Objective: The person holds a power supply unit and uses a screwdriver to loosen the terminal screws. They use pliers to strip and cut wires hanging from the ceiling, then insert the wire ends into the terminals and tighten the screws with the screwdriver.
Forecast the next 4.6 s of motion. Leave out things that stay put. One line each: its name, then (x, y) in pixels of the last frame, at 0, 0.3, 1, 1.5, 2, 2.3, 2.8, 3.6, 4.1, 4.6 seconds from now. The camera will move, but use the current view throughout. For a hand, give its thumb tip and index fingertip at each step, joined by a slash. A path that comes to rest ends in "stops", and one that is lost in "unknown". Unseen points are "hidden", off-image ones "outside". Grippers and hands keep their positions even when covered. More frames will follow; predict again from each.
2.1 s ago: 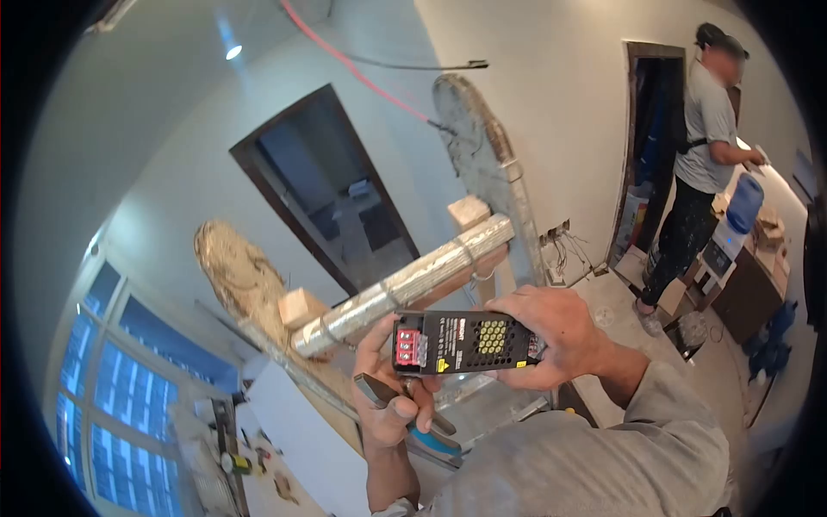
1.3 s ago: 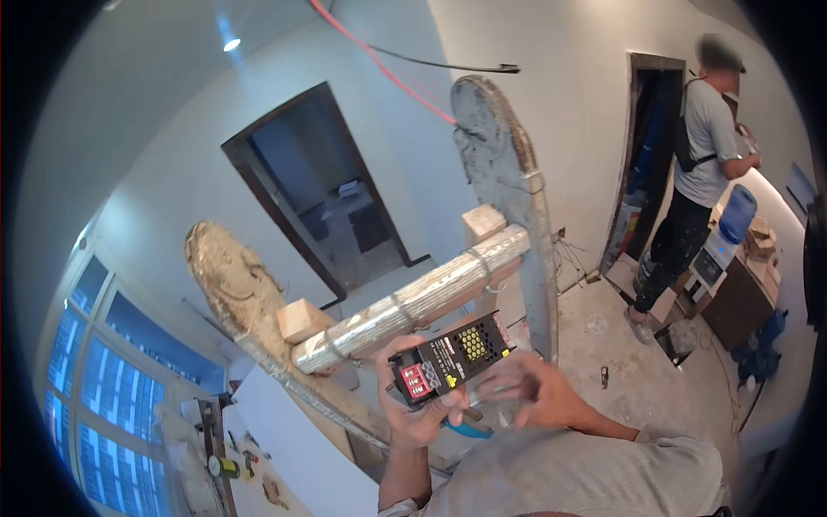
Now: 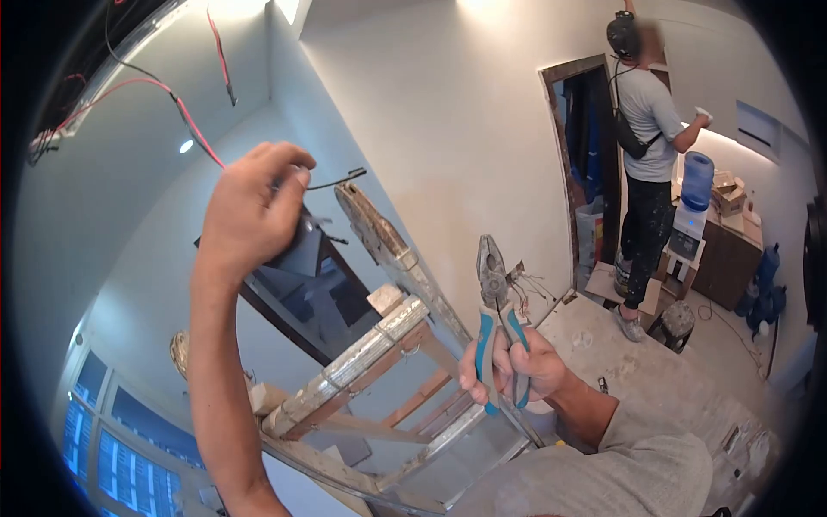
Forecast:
black power supply unit: (297, 248) (303, 251) (314, 247) (301, 195) (297, 184) (308, 178) (310, 174) (327, 189) (325, 183) (320, 201)
blue-handled pliers: (498, 317) (499, 304) (610, 415) (516, 215) (447, 150) (446, 151) (420, 133) (375, 117) (379, 100) (434, 102)
red and black wire pair: (209, 151) (218, 164) (221, 157) (202, 141) (193, 135) (200, 131) (201, 133) (216, 136) stops
left hand: (301, 167)/(302, 170) (302, 194)/(308, 182) (304, 175)/(308, 166) (289, 132)/(294, 134) (283, 117)/(287, 121) (294, 112)/(297, 116) (291, 111)/(295, 110) (309, 125)/(309, 121) (305, 117)/(308, 121) (304, 132)/(308, 127)
right hand: (525, 341)/(511, 373) (530, 323)/(500, 347) (616, 393)/(613, 397) (522, 250)/(517, 242) (461, 146)/(466, 201) (465, 142)/(471, 201) (410, 158)/(407, 168) (369, 147)/(380, 140) (366, 133)/(380, 115) (428, 106)/(435, 119)

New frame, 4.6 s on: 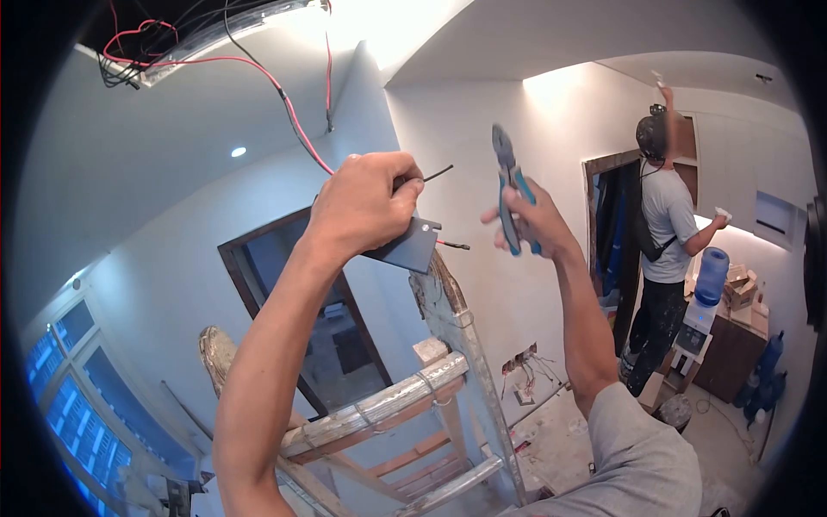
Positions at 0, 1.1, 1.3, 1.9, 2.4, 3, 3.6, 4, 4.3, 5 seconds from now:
black power supply unit: (408, 247) (407, 263) (405, 265) (411, 273) (418, 271) (422, 273) (416, 273) (421, 275) (423, 274) (407, 288)
blue-handled pliers: (510, 184) (501, 221) (482, 203) (466, 204) (467, 206) (474, 205) (470, 205) (473, 207) (475, 208) (475, 168)
red and black wire pair: (311, 151) (319, 151) (316, 146) (326, 153) (341, 148) (346, 148) (340, 149) (346, 149) (347, 151) (360, 134)
left hand: (411, 182)/(411, 178) (411, 192)/(423, 184) (409, 189)/(422, 180) (417, 201)/(430, 190) (429, 198)/(443, 186) (433, 200)/(452, 188) (428, 202)/(444, 191) (432, 202)/(451, 191) (434, 202)/(450, 192) (453, 212)/(459, 211)
right hand: (506, 186)/(507, 199) (492, 248)/(490, 240) (479, 236)/(470, 206) (473, 232)/(465, 216) (474, 235)/(465, 215) (490, 228)/(474, 210) (488, 229)/(474, 207) (490, 231)/(478, 210) (496, 232)/(481, 217) (462, 141)/(425, 126)

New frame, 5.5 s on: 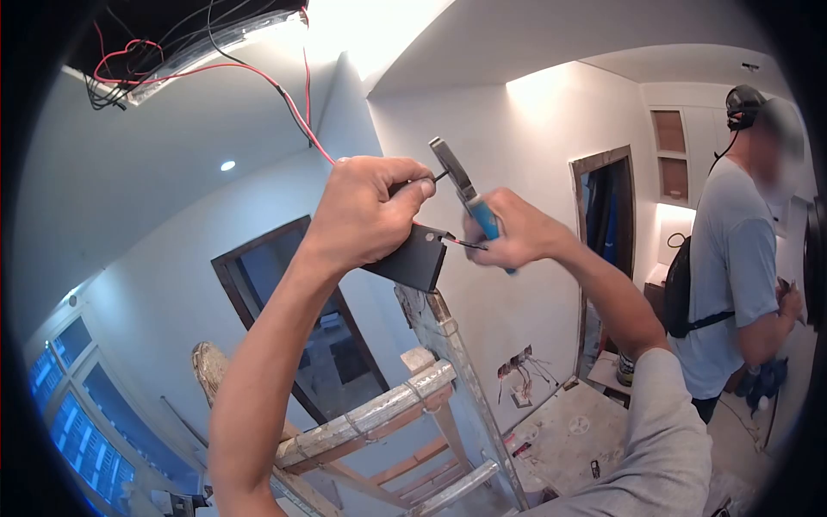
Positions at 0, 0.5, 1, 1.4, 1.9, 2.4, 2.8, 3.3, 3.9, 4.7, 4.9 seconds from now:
black power supply unit: (408, 260) (405, 281) (362, 291) (405, 271) (345, 279) (400, 268) (353, 284) (369, 257) (340, 293) (344, 275) (334, 269)
blue-handled pliers: (470, 196) (481, 215) (455, 185) (491, 234) (430, 168) (486, 240) (450, 181) (449, 218) (413, 190) (423, 162) (418, 166)
red and black wire pair: (318, 143) (333, 151) (328, 153) (336, 168) (324, 156) (314, 165) (319, 155) (269, 153) (312, 169) (323, 151) (306, 146)
left hand: (421, 187)/(425, 183) (432, 211)/(434, 210) (423, 233)/(425, 237) (414, 207)/(418, 202) (411, 254)/(414, 252) (409, 204)/(417, 201) (414, 243)/(422, 245) (382, 197)/(388, 192) (396, 271)/(399, 269) (402, 232)/(404, 238) (383, 215)/(385, 221)
right hand: (480, 252)/(475, 240) (498, 249)/(492, 237) (443, 157)/(432, 153) (509, 270)/(510, 291) (395, 110)/(395, 114) (490, 273)/(498, 288) (442, 151)/(441, 141) (459, 253)/(457, 250) (390, 137)/(390, 139) (416, 148)/(410, 136) (424, 170)/(426, 163)

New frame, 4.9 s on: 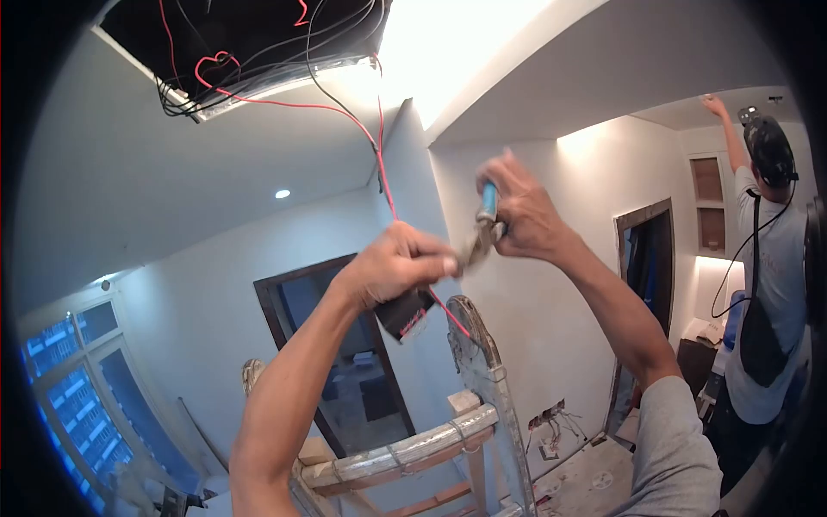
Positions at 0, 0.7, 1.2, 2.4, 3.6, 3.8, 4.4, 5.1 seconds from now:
black power supply unit: (403, 310) (416, 282) (417, 285) hidden hidden (352, 299) (342, 292) (281, 285)
blue-handled pliers: (485, 222) (470, 248) (513, 228) hidden hidden hidden hidden hidden
red and black wire pair: (388, 194) (348, 203) (352, 205) hidden hidden (396, 280) (389, 247) (380, 216)
left hand: (455, 266)/(454, 271) (471, 256)/(406, 253) (468, 255)/(409, 238) unknown
right hand: (489, 226)/(492, 221) (480, 280)/(462, 278) (500, 251)/(484, 243) unknown

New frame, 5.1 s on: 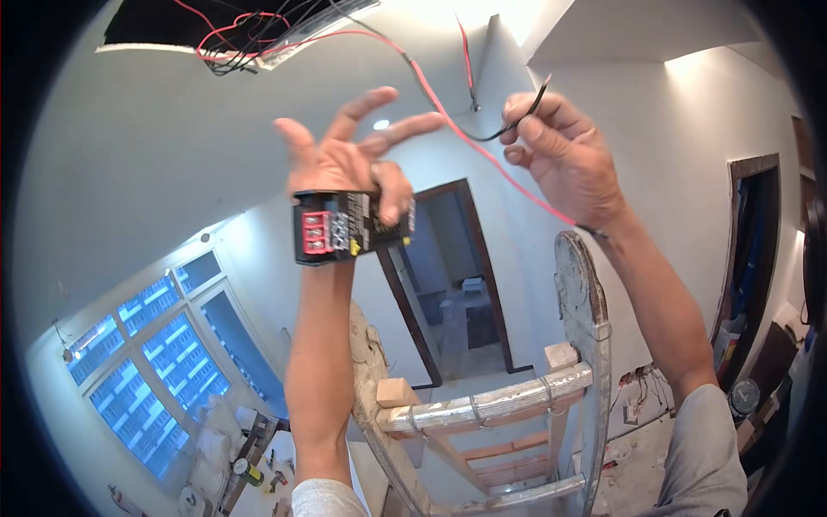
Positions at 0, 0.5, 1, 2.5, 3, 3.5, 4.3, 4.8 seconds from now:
black power supply unit: (351, 224) (296, 129) (316, 137) (260, 250) (258, 320) (221, 353) (239, 337) (239, 337)
red and black wire pair: (468, 136) (382, 113) (384, 122) (295, 152) (280, 186) (316, 186) (331, 195) (343, 188)
left hand: (270, 117)/(397, 85) (209, 140)/(264, 101) (267, 129)/(289, 114) (225, 262)/(237, 222) (229, 343)/(234, 315) (200, 383)/(199, 345) (210, 363)/(206, 309) (212, 364)/(205, 307)
right hand: (528, 121)/(508, 114) (353, 139)/(337, 132) (347, 160)/(343, 147) (306, 225)/(279, 229) (279, 269)/(272, 266) (291, 292)/(281, 281) (297, 319)/(310, 310) (307, 311)/(320, 304)

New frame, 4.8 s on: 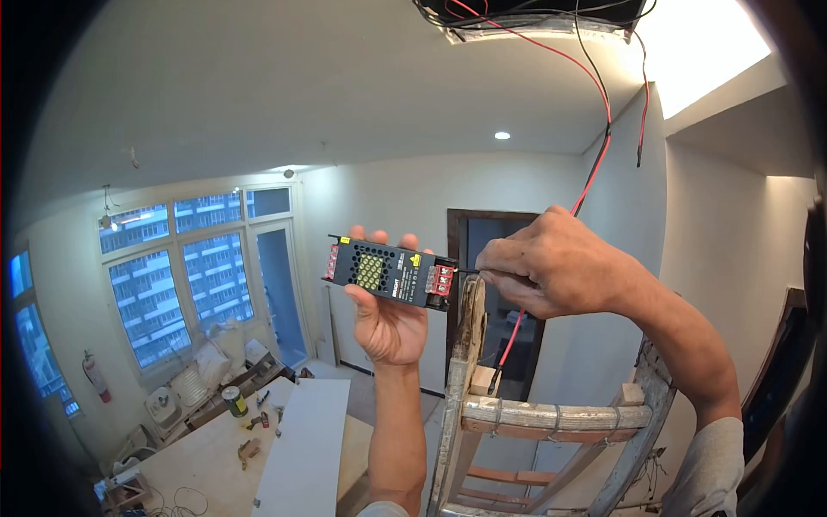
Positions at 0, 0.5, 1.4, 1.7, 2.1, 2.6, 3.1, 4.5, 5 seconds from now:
black power supply unit: (390, 273) (400, 268) (402, 278) (403, 272) (415, 266) (420, 262) (428, 269) (448, 244) (424, 213)
red and black wire pair: (587, 186) (574, 195) (577, 194) (567, 207) (573, 204) (575, 184) (570, 208) (598, 190) (594, 187)
left hand: (346, 288)/(357, 228) (354, 280)/(372, 240) (387, 300)/(386, 240) (381, 289)/(396, 237) (393, 281)/(412, 230) (394, 282)/(409, 228) (402, 262)/(427, 235) (398, 230)/(453, 216) (406, 179)/(431, 170)
right hand: (501, 274)/(517, 272) (500, 276)/(502, 265) (504, 275)/(505, 263) (503, 282)/(500, 270) (509, 281)/(512, 272) (514, 263)/(520, 255) (519, 282)/(524, 266) (538, 262)/(547, 252) (530, 257)/(532, 240)

